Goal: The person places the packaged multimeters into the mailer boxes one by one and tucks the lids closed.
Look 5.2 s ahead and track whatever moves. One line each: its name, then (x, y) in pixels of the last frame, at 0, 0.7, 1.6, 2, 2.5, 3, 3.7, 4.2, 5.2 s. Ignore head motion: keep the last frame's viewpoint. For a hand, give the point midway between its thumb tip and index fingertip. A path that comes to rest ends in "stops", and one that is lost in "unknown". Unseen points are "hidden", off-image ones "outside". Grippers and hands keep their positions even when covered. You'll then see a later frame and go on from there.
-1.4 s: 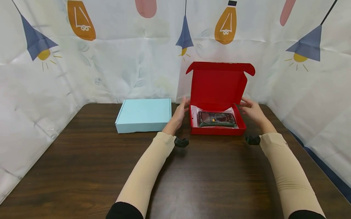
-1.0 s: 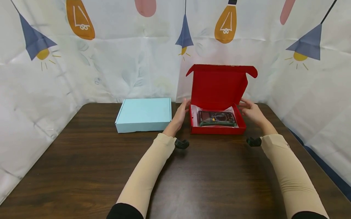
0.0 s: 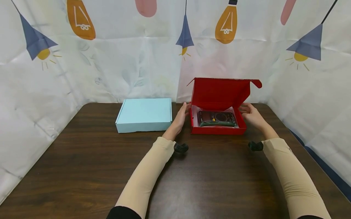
red mailer box: (219, 108) (219, 109) (220, 111) (219, 112) (219, 114) (218, 116) (218, 116) (219, 116) (216, 115)
left hand: (184, 103) (184, 105) (184, 99) (184, 101) (182, 103) (183, 106) (187, 101) (191, 107) (190, 112)
right hand: (238, 109) (237, 109) (242, 106) (241, 108) (242, 111) (246, 111) (255, 100) (242, 109) (235, 113)

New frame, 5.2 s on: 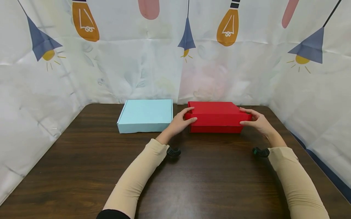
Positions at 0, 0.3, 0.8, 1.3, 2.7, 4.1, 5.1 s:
left hand: (191, 113) (189, 113) (188, 116) (190, 118) (196, 119) unknown
right hand: (236, 115) (235, 114) (233, 116) (232, 120) (223, 121) (230, 125) (237, 129)

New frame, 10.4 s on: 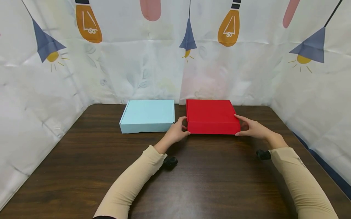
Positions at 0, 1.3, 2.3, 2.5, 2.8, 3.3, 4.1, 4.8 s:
left hand: (184, 125) (192, 124) stops
right hand: (232, 125) (225, 121) (222, 122) stops

